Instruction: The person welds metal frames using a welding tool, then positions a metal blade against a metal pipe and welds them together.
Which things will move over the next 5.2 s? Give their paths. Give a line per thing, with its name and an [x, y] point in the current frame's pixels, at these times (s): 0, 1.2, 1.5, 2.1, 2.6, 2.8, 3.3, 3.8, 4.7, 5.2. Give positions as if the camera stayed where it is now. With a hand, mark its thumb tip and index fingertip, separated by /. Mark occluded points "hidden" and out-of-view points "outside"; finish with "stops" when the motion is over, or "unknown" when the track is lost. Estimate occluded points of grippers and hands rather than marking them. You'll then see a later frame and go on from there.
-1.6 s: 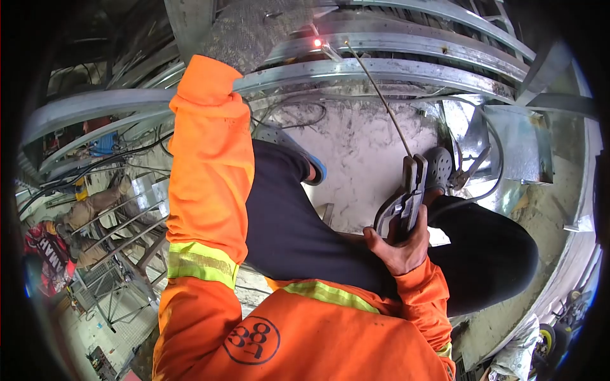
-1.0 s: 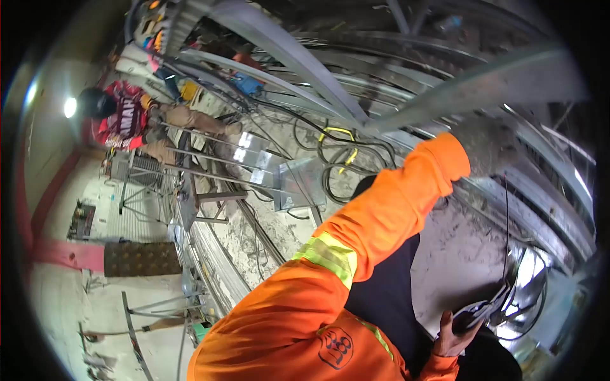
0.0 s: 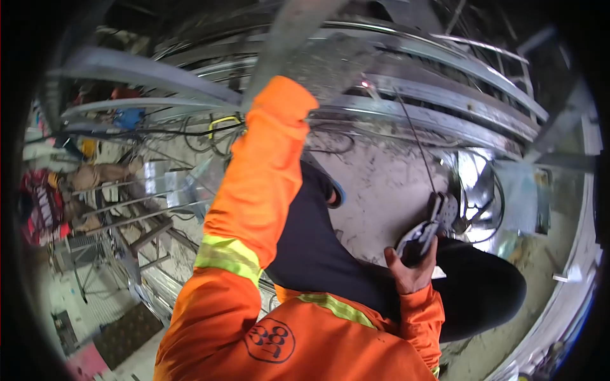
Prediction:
welding electrode holder with rod: [426, 231] [423, 227] [424, 226] [427, 227] [421, 231] [428, 232] [419, 234] [419, 231] [429, 232] [416, 238]
metal trowel blade with pipe handle: [366, 84] [373, 84] [371, 83] [376, 88] [379, 85] [373, 86] [380, 89] hidden hidden hidden
left hand: [353, 67]/[379, 55] [347, 72]/[376, 63] [353, 65]/[378, 54] [358, 69]/[386, 56] [366, 71]/[385, 60] [355, 71]/[373, 54] [369, 71]/[375, 57] [362, 59]/[377, 44] [371, 64]/[379, 52] [365, 64]/[396, 51]
right hand: [387, 252]/[419, 236] [385, 253]/[414, 240] [386, 252]/[416, 240] [390, 252]/[418, 243] [385, 254]/[416, 244] [387, 256]/[423, 244] [384, 260]/[415, 246] [395, 254]/[421, 236] [399, 256]/[424, 233] [385, 265]/[416, 246]

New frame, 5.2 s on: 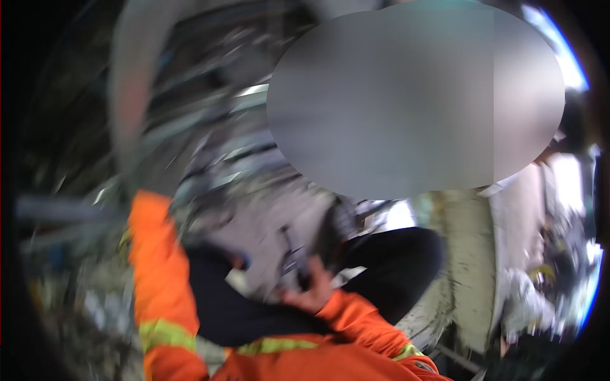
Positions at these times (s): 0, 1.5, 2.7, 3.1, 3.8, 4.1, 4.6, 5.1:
left hand: [185, 158]/[200, 136] [197, 159]/[206, 142] [203, 160]/[207, 148] [203, 160]/[207, 145] [204, 161]/[206, 146] [202, 164]/[205, 147] [197, 163]/[208, 147] [202, 162]/[208, 146]

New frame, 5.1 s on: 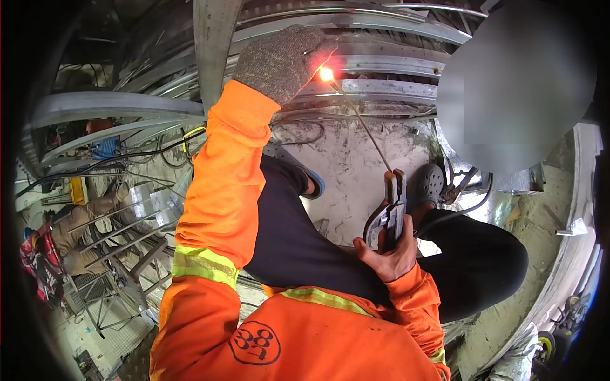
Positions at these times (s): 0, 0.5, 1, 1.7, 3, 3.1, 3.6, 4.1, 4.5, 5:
left hand: [319, 58]/[331, 42] [313, 60]/[334, 42] [324, 58]/[333, 49] [319, 58]/[337, 44] [317, 55]/[334, 36] [319, 51]/[335, 33] [306, 60]/[329, 44] [316, 58]/[331, 39] [318, 56]/[331, 44] [328, 54]/[337, 39]

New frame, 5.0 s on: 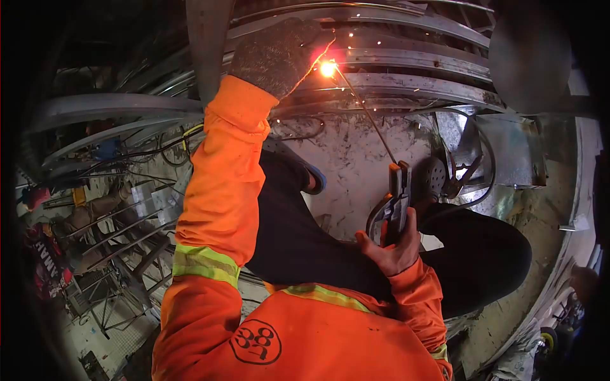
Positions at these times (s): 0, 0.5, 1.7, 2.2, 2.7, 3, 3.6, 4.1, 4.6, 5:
welding electrode holder with rod: [394, 204] [388, 203] [448, 203] [470, 227] [469, 218] [468, 218] [467, 217] [467, 214] stops
metal trowel blade with pipe handle: [326, 67] [325, 67] [297, 73] [368, 102] [412, 131] [434, 148] [431, 149] [397, 118] [327, 82] [292, 87]
left hand: [324, 47]/[333, 32] [307, 49]/[328, 30] [270, 50]/[275, 30] [245, 110]/[268, 98] [210, 144]/[224, 138] [228, 147]/[238, 147] [242, 148]/[268, 138] [229, 242]/[164, 178] [247, 241]/[243, 217] [251, 169]/[253, 121]
right hand: [360, 237]/[391, 215] [356, 237]/[389, 217] [408, 218]/[432, 202] [457, 220]/[455, 222] [439, 218]/[450, 214] [438, 217]/[452, 213] [437, 218]/[450, 214] [438, 217]/[447, 213] [435, 216]/[446, 213] [433, 215]/[446, 212]

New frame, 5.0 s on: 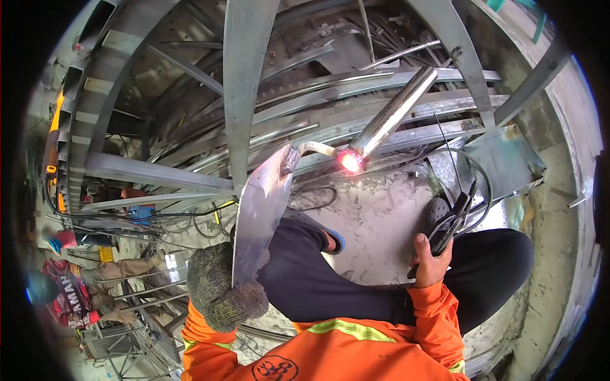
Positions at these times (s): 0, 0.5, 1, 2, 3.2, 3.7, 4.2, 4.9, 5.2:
welding electrode holder with rod: [449, 224] [450, 225] [448, 226] [447, 226] [440, 225] [422, 227] [394, 230] [376, 219] [374, 216]
metal trowel blade with pipe handle: [290, 162] [295, 158] [329, 181] [331, 161] [326, 145] [310, 146] [306, 143] stops
left hand: [276, 198]/[276, 178] [256, 192]/[256, 184] [227, 201]/[239, 190] [233, 186]/[256, 193] [304, 118]/[296, 137] [291, 123]/[275, 111] [290, 121]/[276, 114] [267, 117]/[268, 120] [272, 120]/[266, 119]
right hand: [420, 235]/[434, 231] [420, 235]/[434, 231] [420, 236]/[435, 229] [419, 236]/[434, 229] [409, 239]/[426, 233] [391, 252]/[414, 239] [372, 257]/[393, 240] [359, 244]/[376, 229] [358, 242]/[374, 227]

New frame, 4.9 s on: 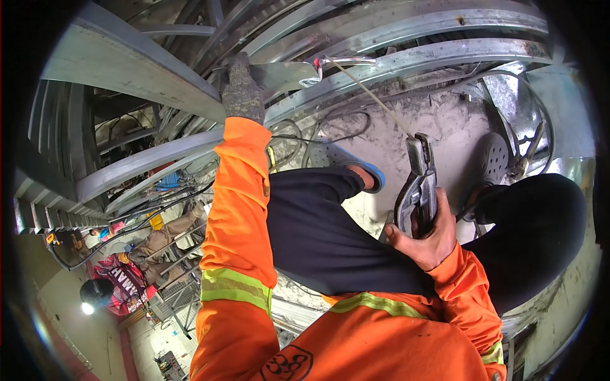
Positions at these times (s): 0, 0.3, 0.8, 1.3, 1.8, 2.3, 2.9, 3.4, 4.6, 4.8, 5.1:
metal trowel blade with pipe handle: [305, 77] [305, 77] [305, 77] [302, 77] [299, 77] [303, 77] [305, 78] [306, 78] [318, 79] [318, 79] hidden
left hand: [238, 54]/[244, 56] [246, 55]/[241, 56] [257, 61]/[245, 57] [254, 67]/[238, 59] [254, 67]/[240, 62] [260, 63]/[248, 60] [241, 60]/[238, 58] [260, 67]/[243, 59] [263, 51]/[262, 60] stops

